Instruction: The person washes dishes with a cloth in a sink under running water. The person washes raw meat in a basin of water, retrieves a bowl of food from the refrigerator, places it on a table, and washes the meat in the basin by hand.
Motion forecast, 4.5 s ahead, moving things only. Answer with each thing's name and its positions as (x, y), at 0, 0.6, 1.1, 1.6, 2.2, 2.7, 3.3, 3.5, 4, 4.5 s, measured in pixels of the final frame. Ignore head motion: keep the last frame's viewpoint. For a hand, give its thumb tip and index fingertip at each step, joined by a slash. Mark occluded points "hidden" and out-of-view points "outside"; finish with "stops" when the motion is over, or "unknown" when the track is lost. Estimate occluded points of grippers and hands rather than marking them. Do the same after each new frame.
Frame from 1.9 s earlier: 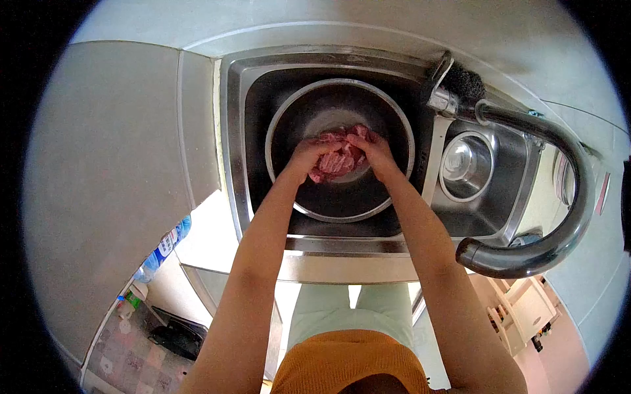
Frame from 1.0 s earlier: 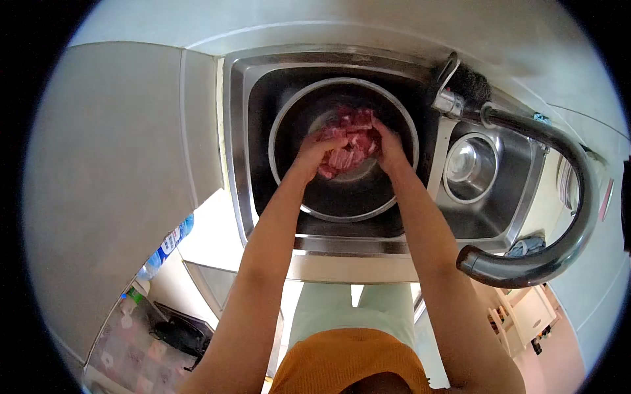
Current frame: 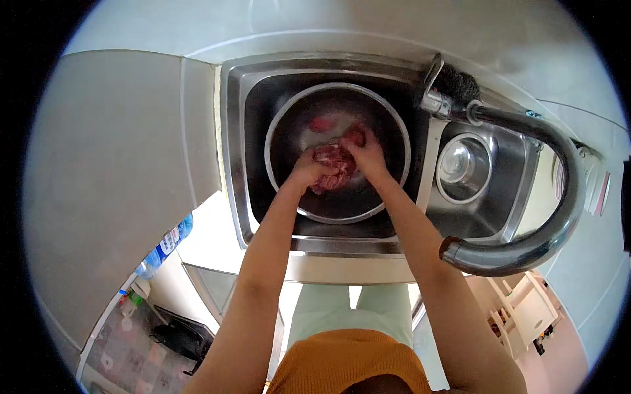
raw meat pieces: (334, 164) (335, 167) (336, 164) (338, 143) (349, 156) (350, 164) (350, 169) (352, 168) (347, 160) (349, 158)
left hand: (335, 171)/(324, 152) (334, 175)/(333, 159) (336, 166)/(327, 159) (341, 163)/(320, 145) (316, 147)/(322, 149) (347, 151)/(338, 135) (341, 152)/(331, 147) (340, 148)/(332, 145) (317, 134)/(316, 132) (333, 159)/(327, 155)
right hand: (345, 142)/(358, 126) (349, 144)/(368, 124) (355, 133)/(372, 125) (353, 142)/(355, 137) (361, 139)/(373, 141) (357, 139)/(365, 138) (353, 144)/(361, 140) (355, 144)/(361, 141) (359, 138)/(363, 134) (364, 139)/(365, 142)

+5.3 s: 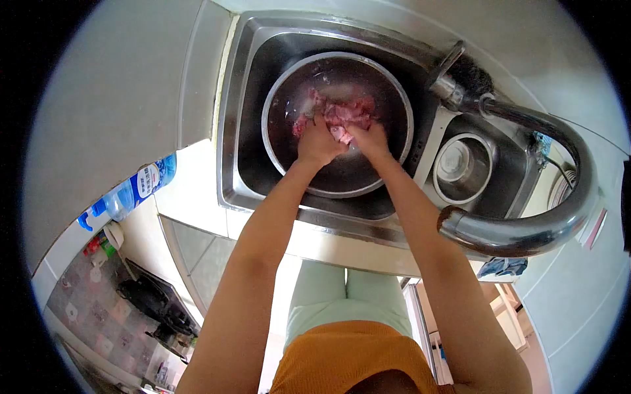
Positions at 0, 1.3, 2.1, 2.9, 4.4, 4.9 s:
left hand: (344, 147)/(320, 115) (346, 136)/(335, 125) (352, 121)/(340, 123) (344, 118)/(338, 122) (353, 118)/(343, 118) (346, 115)/(346, 123)
right hand: (348, 124)/(354, 118) (352, 126)/(346, 126) (353, 133)/(349, 128) (351, 130)/(359, 122) (359, 131)/(352, 129) (358, 135)/(355, 128)

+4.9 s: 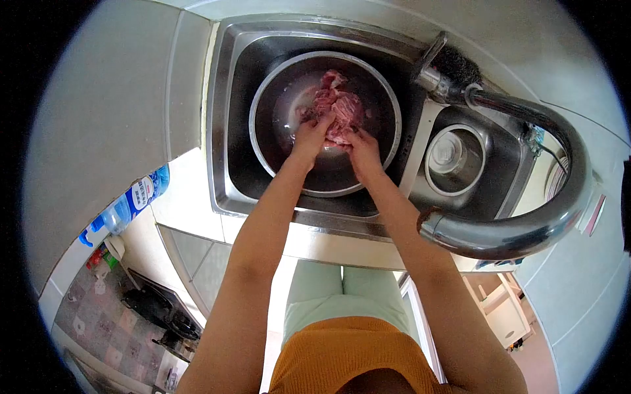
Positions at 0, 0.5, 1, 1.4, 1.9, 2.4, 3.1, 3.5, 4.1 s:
left hand: (332, 113)/(334, 121) (319, 111)/(328, 116) (318, 108)/(322, 113) (326, 121)/(326, 120) (335, 104)/(311, 98) (334, 104)/(314, 106) (328, 104)/(315, 108) (291, 105)/(302, 106) (339, 126)/(318, 106)
right hand: (346, 133)/(343, 126) (339, 131)/(336, 127) (332, 134)/(335, 129) (337, 126)/(348, 116) (334, 119)/(356, 108) (341, 125)/(355, 113) (339, 123)/(352, 108) (349, 119)/(372, 111) (343, 123)/(351, 110)

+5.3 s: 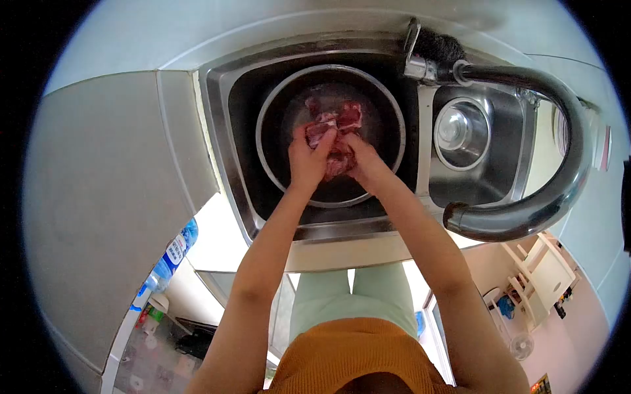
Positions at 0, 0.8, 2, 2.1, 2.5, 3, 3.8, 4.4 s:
raw meat pieces: (336, 137) (348, 141) (351, 143) (350, 143) (350, 143) (335, 143) (326, 150) (331, 141)
left hand: (332, 133)/(316, 126) (329, 125)/(319, 122) (341, 151)/(337, 122) (338, 153)/(335, 124) (340, 157)/(337, 128) (340, 126)/(323, 113) (333, 156)/(322, 126) (335, 135)/(317, 119)
right hand: (343, 137)/(332, 136) (361, 134)/(355, 133) (350, 138)/(359, 134) (348, 140)/(361, 135) (345, 140)/(362, 134) (324, 165)/(344, 138) (339, 125)/(341, 128) (335, 145)/(341, 138)

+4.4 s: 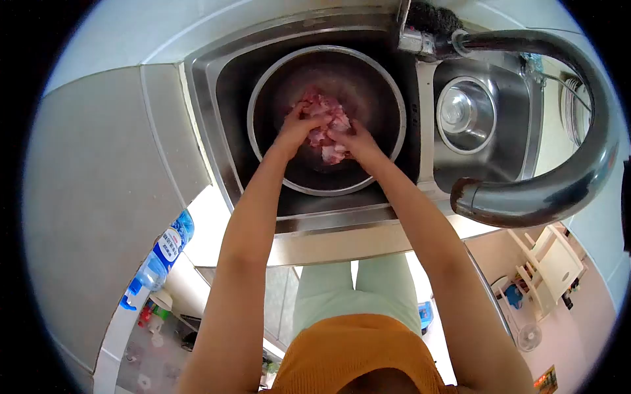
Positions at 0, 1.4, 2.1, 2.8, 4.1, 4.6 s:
raw meat pieces: (326, 125) (327, 125) (337, 99) (339, 110) (330, 119) (335, 116)
left hand: (330, 119)/(311, 104) (322, 118)/(322, 104) (309, 113)/(309, 116) (339, 106)/(335, 99) (311, 120)/(302, 119) (339, 107)/(312, 99)
right hand: (330, 129)/(338, 122) (334, 140)/(337, 132) (340, 122)/(338, 121) (342, 126)/(340, 131) (349, 101)/(328, 106) (341, 112)/(340, 109)

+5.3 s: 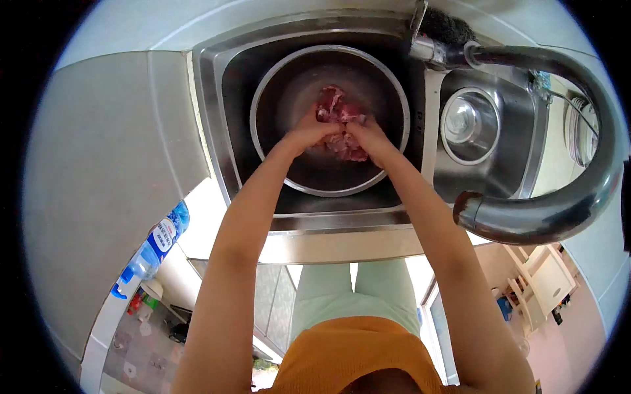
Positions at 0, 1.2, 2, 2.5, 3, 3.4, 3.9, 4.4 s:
raw meat pieces: (341, 125) (334, 121) (336, 122) (337, 122) (349, 99) (347, 103) (343, 103) (339, 119)
chrome faucet lever: (419, 18) (419, 18) (419, 18) (419, 18) (419, 18) (419, 18) (419, 18) (409, 10)
left hand: (342, 128)/(327, 106) (338, 124)/(319, 102) (338, 128)/(328, 103) (340, 127)/(327, 103) (301, 99)/(313, 95) (296, 104)/(304, 103) (315, 127)/(325, 129) (365, 115)/(378, 123)
right hand: (349, 125)/(351, 113) (342, 117)/(343, 118) (345, 127)/(343, 119) (347, 127)/(354, 114) (353, 106)/(374, 101) (361, 103)/(367, 104) (379, 95)/(393, 77) (392, 16)/(403, 22)

